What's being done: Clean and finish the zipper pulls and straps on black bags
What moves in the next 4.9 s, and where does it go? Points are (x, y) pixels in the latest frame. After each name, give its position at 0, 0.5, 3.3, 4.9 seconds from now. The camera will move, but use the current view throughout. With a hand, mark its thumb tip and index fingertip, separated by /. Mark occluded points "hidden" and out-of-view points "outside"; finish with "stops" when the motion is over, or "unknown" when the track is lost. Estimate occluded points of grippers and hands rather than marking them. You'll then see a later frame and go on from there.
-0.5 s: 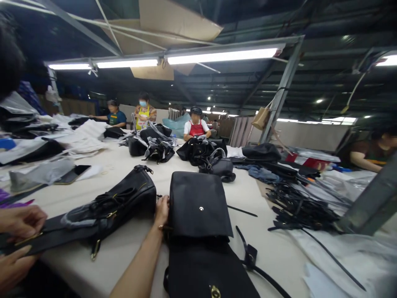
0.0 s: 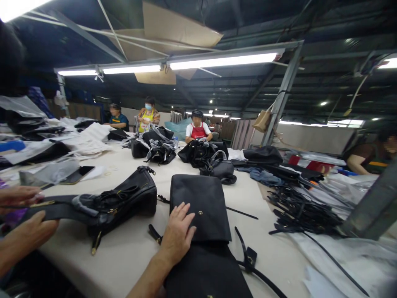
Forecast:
black leather backpack with wrapped handle: (201, 223) (199, 227) (276, 235) (287, 242)
left hand: (192, 227)/(197, 216) (188, 229)/(195, 225) (259, 210)/(242, 184) (244, 222)/(256, 201)

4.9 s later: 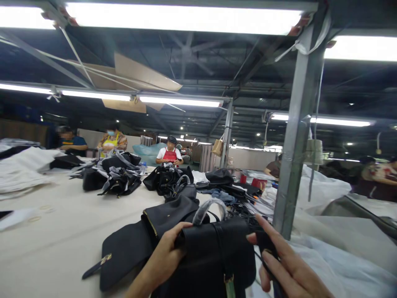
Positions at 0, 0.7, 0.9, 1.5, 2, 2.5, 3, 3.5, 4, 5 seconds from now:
black leather backpack with wrapped handle: (211, 261) (207, 251) (204, 250) (208, 269) stops
black leather hang tag with gold hardware: hidden (218, 211) (215, 212) (226, 233) (222, 236) (223, 241) (222, 243) (221, 245) (225, 249) (224, 251)
left hand: (185, 251)/(197, 227) (218, 199)/(208, 212) (212, 196)/(208, 203) (228, 243)/(237, 242) (224, 240)/(221, 242) (224, 247)/(220, 252) (223, 252)/(213, 249) (221, 254)/(212, 255) (220, 259)/(216, 265) (224, 268)/(215, 254)

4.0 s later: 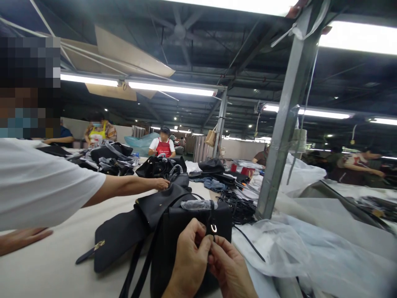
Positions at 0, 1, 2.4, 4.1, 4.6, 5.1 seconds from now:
black leather hang tag with gold hardware: (213, 229) (212, 231) (215, 246) (204, 274) (203, 253) (204, 257)
small sheet of white tissue paper: hidden hidden hidden hidden outside (244, 296)
left hand: (209, 238)/(205, 243) (212, 245)/(203, 234) (211, 237)/(216, 241) (219, 233)/(218, 238) (211, 236)/(212, 241) (210, 238)/(205, 255)
right hand: (209, 240)/(208, 242) (211, 247)/(217, 250) (215, 253)/(220, 252) outside outside unknown

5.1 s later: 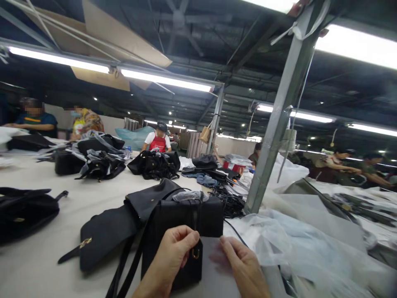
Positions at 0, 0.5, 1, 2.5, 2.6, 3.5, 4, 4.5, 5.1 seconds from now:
black leather hang tag with gold hardware: (196, 250) (200, 253) (201, 253) (195, 242) (195, 242) (192, 244) (190, 237) (192, 245) (200, 253)
small sheet of white tissue paper: (232, 285) (206, 242) (206, 244) (201, 244) (201, 245) (196, 246) (195, 240) (199, 251) (207, 244)
left hand: (203, 232)/(197, 248) (202, 240)/(201, 250) (200, 239)/(190, 229) unknown

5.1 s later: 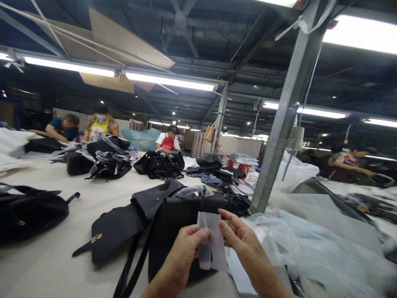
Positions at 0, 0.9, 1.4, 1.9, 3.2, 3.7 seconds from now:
black leather hang tag with gold hardware: (205, 250) (223, 250) (217, 245) (204, 248) (198, 233) (202, 236)
small sheet of white tissue paper: (212, 242) (225, 249) (217, 243) (205, 248) (198, 235) (202, 236)
left hand: (216, 227)/(216, 237) (227, 229)/(224, 232) (217, 230)/(219, 237) (215, 225)/(205, 242) (200, 226)/(201, 231) (200, 231)/(204, 238)

